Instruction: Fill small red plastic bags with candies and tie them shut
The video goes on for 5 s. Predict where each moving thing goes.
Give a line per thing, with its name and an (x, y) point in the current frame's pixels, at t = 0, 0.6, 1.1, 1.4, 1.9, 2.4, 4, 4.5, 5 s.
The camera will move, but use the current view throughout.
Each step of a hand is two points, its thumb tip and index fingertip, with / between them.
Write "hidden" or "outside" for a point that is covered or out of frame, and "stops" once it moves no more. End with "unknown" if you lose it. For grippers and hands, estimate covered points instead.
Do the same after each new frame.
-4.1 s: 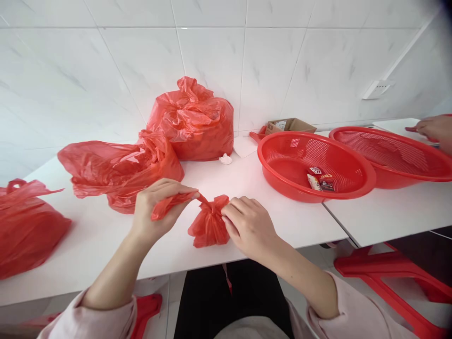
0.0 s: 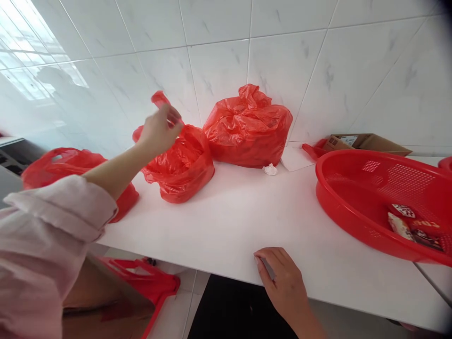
small red plastic bag: hidden (181, 130) (228, 135) (244, 226) (278, 236) (275, 218) (298, 208) (287, 210) (264, 224)
crumpled red plastic bag: hidden hidden hidden hidden hidden (251, 197) (196, 144) hidden hidden
left hand: (181, 127)/(177, 119) (158, 91)/(166, 93) (195, 94)/(203, 85) (263, 179)/(265, 185) (278, 272)/(265, 213) (261, 217)/(252, 206) (192, 149)/(189, 149) (215, 156)/(212, 155) (246, 204)/(245, 210)
right hand: (261, 259)/(256, 259) (261, 259)/(256, 259) (267, 254)/(263, 246) (270, 220)/(276, 201) (291, 222)/(289, 218) (295, 223)/(288, 214) (336, 223)/(318, 220) (331, 221)/(310, 212) (290, 223)/(282, 226)

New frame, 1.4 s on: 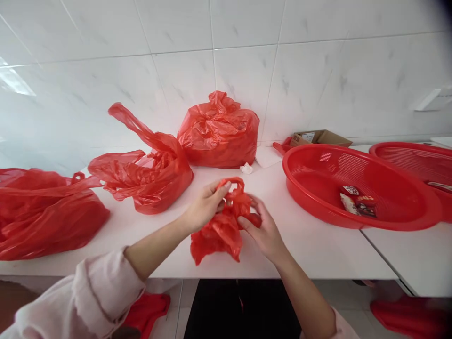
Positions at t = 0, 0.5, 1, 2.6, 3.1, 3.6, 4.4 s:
small red plastic bag: (220, 226) (254, 230) (250, 213) (270, 202) (261, 205) (243, 221) (241, 228)
crumpled red plastic bag: hidden hidden (226, 198) (169, 153) hidden hidden hidden
left hand: (232, 179)/(236, 184) (255, 263)/(240, 211) (237, 215)/(229, 206) (164, 158)/(162, 158) (188, 162)/(185, 162) (224, 205)/(225, 211) (200, 214)/(214, 217)
right hand: (244, 216)/(249, 198) (264, 215)/(263, 212) (267, 215)/(262, 208) (300, 209)/(287, 209) (295, 208)/(280, 203) (263, 216)/(257, 220) (266, 222)/(259, 221)

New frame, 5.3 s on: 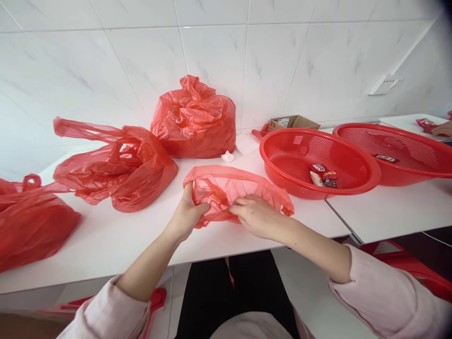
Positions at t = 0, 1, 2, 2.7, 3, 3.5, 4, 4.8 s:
small red plastic bag: (233, 192) (237, 214) (253, 206) (237, 213) (246, 200) stops
white and red snack bar packet: (316, 179) (316, 179) (274, 159) (235, 191) (228, 190) (222, 196) (220, 205) (219, 208)
dark red square candy packet: (330, 183) (330, 183) (284, 153) (233, 201) stops
left hand: (213, 204)/(204, 181) (204, 223)/(212, 198) (215, 202)/(221, 191) (217, 205)/(224, 192) (218, 201)/(221, 199) (211, 192)/(214, 199) (209, 191)/(210, 202) (208, 191)/(210, 200)
right hand: (239, 213)/(229, 217) (253, 228)/(232, 217) (268, 167)/(264, 147) (236, 181)/(246, 185) (233, 182)/(241, 189) (232, 192)/(238, 200) (228, 216)/(231, 206) (228, 221)/(228, 212)

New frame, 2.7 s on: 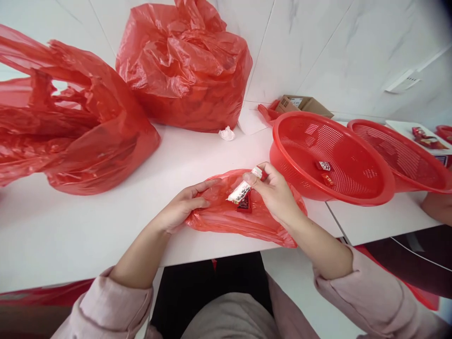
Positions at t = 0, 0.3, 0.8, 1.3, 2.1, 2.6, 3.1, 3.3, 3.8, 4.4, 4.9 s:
small red plastic bag: (240, 213) (255, 199) stops
white and red snack bar packet: (244, 187) (236, 185) (228, 192) (222, 202) (221, 207) (220, 206) (219, 206) (218, 205) (219, 206) (218, 208) (224, 205)
left hand: (215, 202)/(224, 183) (219, 198)/(220, 193) (210, 185)/(212, 193) (207, 182)/(206, 196) (206, 182)/(205, 194) (204, 181)/(204, 192) (204, 180)/(204, 192) (204, 181)/(206, 191) stops
right hand: (245, 174)/(255, 179) (244, 176)/(250, 184) (239, 188)/(243, 197) (230, 219)/(232, 203) (229, 224)/(227, 211) (231, 228)/(229, 211) (229, 227)/(228, 212) (229, 228)/(227, 211) (228, 229)/(227, 213) (226, 231)/(226, 214) (241, 216)/(232, 213)

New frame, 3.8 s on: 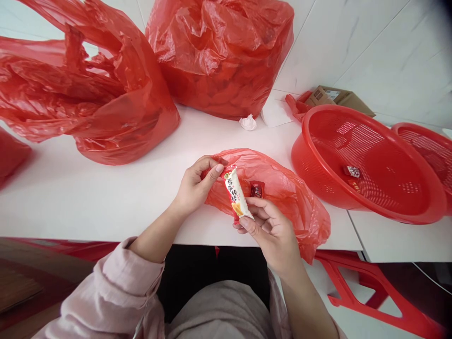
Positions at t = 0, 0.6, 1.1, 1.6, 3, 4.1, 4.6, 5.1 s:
small red plastic bag: (275, 193) (275, 193) (275, 193) (275, 193) (273, 198) (267, 205) (263, 195) (263, 194)
white and red snack bar packet: (236, 194) (236, 195) (242, 193) (233, 197) (254, 190) stops
red candy packet with white label: (352, 171) (352, 171) (352, 171) (352, 171) (352, 171) (301, 154) (261, 181) (261, 181)
small orange-red candy packet: (355, 186) (355, 186) (355, 186) (355, 186) (355, 186) (306, 189) (236, 210) (236, 210)
left hand: (223, 165)/(222, 177) (225, 165)/(223, 177) (225, 164)/(223, 174) (236, 183)/(238, 182) (231, 185)/(227, 151) (228, 180)/(225, 147) stops
right hand: (242, 219)/(242, 202) (240, 220)/(242, 203) (257, 208)/(247, 203) (256, 206)/(234, 203) (392, 131)/(358, 112) (312, 169)/(322, 153) (304, 155)/(291, 145) (321, 184)/(314, 178)

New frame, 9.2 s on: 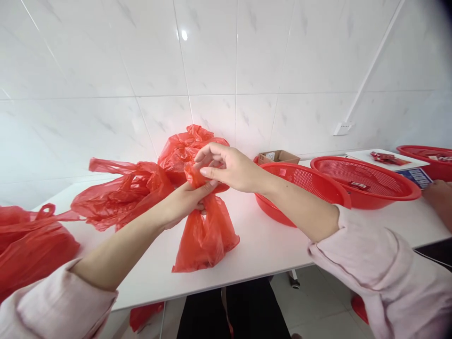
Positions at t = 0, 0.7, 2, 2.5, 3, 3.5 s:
small red plastic bag: (205, 234) (213, 222) (237, 229) (216, 244) (215, 255) (218, 254)
left hand: (220, 180)/(220, 188) (220, 204)/(220, 208) (229, 204)/(232, 211) (215, 206)/(221, 209) (201, 224)/(207, 219) (211, 227)/(216, 231)
right hand: (203, 173)/(199, 166) (220, 182)/(214, 184) (209, 188)/(211, 192) (213, 235)/(211, 212) (221, 242)/(211, 248) (216, 211)/(206, 218)

